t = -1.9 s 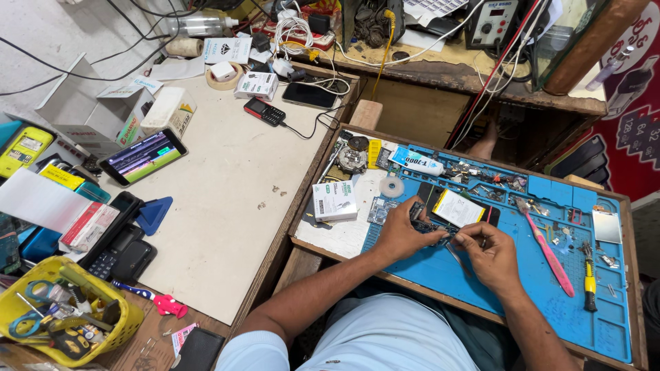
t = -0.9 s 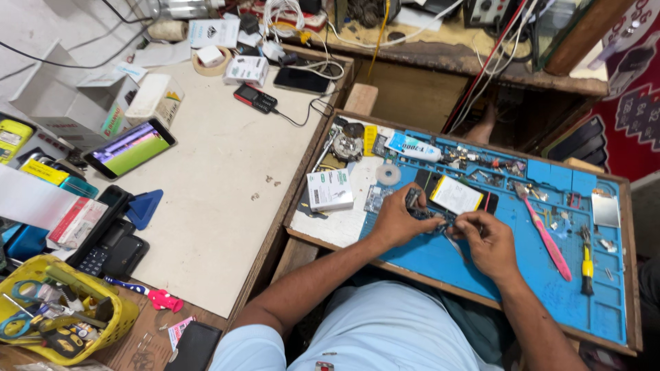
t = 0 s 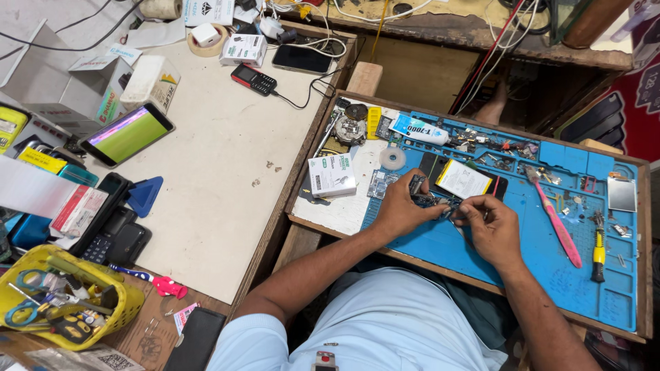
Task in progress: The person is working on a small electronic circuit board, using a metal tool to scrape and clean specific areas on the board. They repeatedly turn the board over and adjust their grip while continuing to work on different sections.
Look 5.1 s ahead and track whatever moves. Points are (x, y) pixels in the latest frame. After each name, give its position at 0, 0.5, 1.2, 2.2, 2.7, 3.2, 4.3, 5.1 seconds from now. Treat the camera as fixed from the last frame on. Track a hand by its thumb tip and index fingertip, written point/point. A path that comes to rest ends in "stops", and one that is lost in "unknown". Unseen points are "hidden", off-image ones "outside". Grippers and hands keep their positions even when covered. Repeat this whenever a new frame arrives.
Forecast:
blue L-shaped circuit board: (429, 200) (428, 203) (432, 205) (427, 204) (428, 203) (428, 201) (413, 188) (421, 191)
left hand: (446, 209)/(422, 193) (444, 211)/(422, 194) (447, 213)/(426, 196) (444, 209)/(422, 178) (443, 211)/(421, 179) (444, 208)/(423, 180) (430, 207)/(405, 165) (433, 209)/(415, 175)
right hand: (464, 206)/(461, 207) (464, 210)/(463, 213) (465, 212)/(464, 213) (464, 211)/(462, 210) (463, 213)/(462, 211) (461, 216)/(461, 214) (449, 208)/(450, 209) (457, 205)/(456, 202)

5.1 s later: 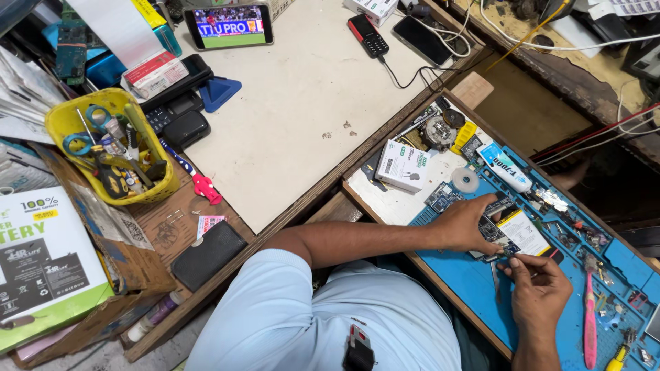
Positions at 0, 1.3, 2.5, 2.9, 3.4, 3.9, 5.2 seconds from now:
blue L-shaped circuit board: (492, 229) (489, 241) (488, 239) (493, 241) (485, 239) (484, 238) (479, 238)
right hand: (515, 259)/(516, 256) (507, 264)/(507, 264) (508, 269)/(512, 267) (512, 277)/(514, 272) (526, 282)/(527, 277) (516, 287)/(518, 278) (490, 285)/(498, 282)

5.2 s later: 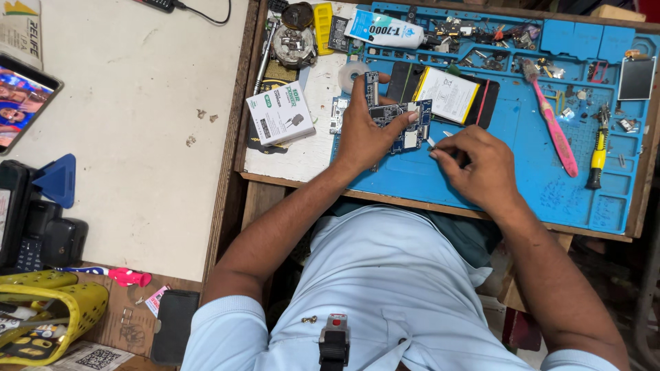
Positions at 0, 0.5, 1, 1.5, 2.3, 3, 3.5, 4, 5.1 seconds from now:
small metal scraper blade: (448, 134) (452, 137) (452, 137) (450, 139) (453, 136) (455, 142) (450, 144) (450, 148) (428, 145)
left hand: (415, 114)/(386, 78) (414, 119)/(388, 71) (414, 120)/(387, 69) (416, 120)/(388, 68) (415, 120)/(387, 71) (414, 120)/(388, 72) (413, 122)/(389, 77) (415, 122)/(390, 75) (415, 132)/(387, 76)
right hand: (435, 155)/(441, 145) (470, 135)/(468, 130) (454, 145)/(467, 128) (450, 146)/(463, 132) (459, 141)/(468, 133) (471, 148)/(478, 143) (458, 150)/(461, 145) (458, 146)/(463, 140) (433, 143)/(438, 138)

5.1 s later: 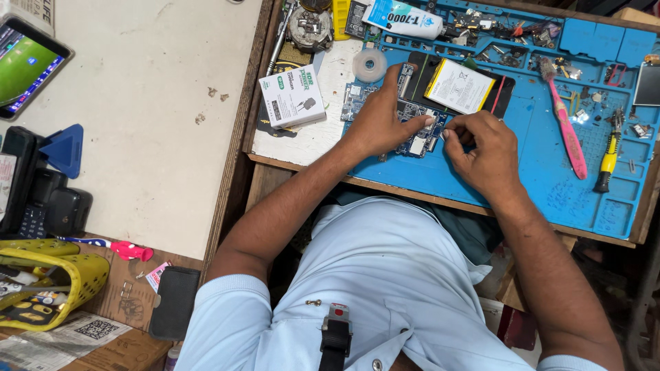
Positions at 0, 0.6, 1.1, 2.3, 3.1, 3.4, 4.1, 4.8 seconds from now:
blue L-shaped circuit board: (415, 116) (415, 117) (416, 116) (421, 98) (436, 77) (424, 96) (422, 94) (419, 89)
small metal scraper blade: (441, 135) (441, 135) (443, 136) hidden hidden hidden (454, 117) (460, 113)
left hand: (428, 121)/(405, 62) (429, 121)/(405, 66) (430, 120)/(410, 74) (417, 116)/(417, 59) (437, 121)/(443, 105) (432, 131)/(433, 106) (433, 129)/(433, 104) (432, 119)/(430, 95)
right hand: (446, 134)/(452, 128) (445, 137)/(448, 129) (446, 138)/(450, 130) (448, 130)/(453, 130) (456, 118)/(458, 114) (460, 116)/(462, 110) (462, 113)/(463, 107) (473, 118)/(474, 105)

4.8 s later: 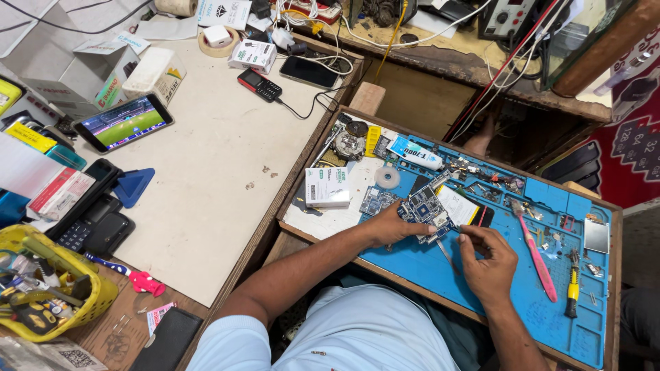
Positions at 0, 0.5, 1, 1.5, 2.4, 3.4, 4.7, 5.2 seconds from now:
right hand: (464, 235)/(465, 227) (462, 236)/(465, 232) (462, 236)/(467, 222) (462, 236)/(463, 231) (450, 238)/(453, 231) (444, 238)/(448, 233) stops

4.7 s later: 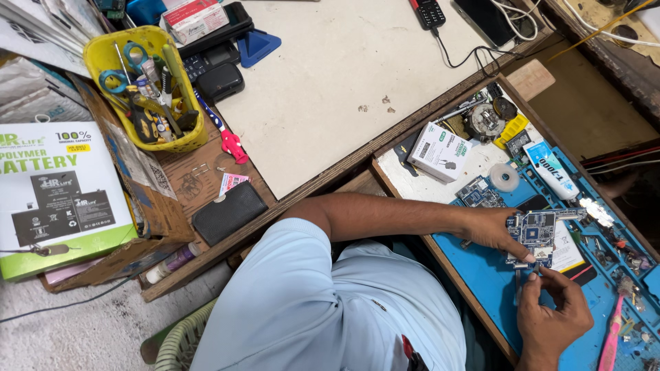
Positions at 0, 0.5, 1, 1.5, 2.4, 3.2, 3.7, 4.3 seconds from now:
blue L-shaped circuit board: (533, 233) (534, 235) (538, 234) (535, 226) (526, 235) (532, 239) (535, 244) (535, 247)
left hand: (530, 262)/(529, 251) (531, 264)/(530, 251) (536, 262)/(538, 250) (536, 252)/(538, 242) (522, 266)/(535, 249) (527, 265)/(532, 256) (532, 272)/(537, 264) (530, 275)/(535, 267)
right hand: (536, 278)/(542, 274) (534, 278)/(542, 276) (536, 276)/(545, 273) (537, 274)/(545, 268) (547, 280)/(555, 272) (559, 287)/(567, 282) (548, 284)/(556, 280) (548, 287)/(555, 285)

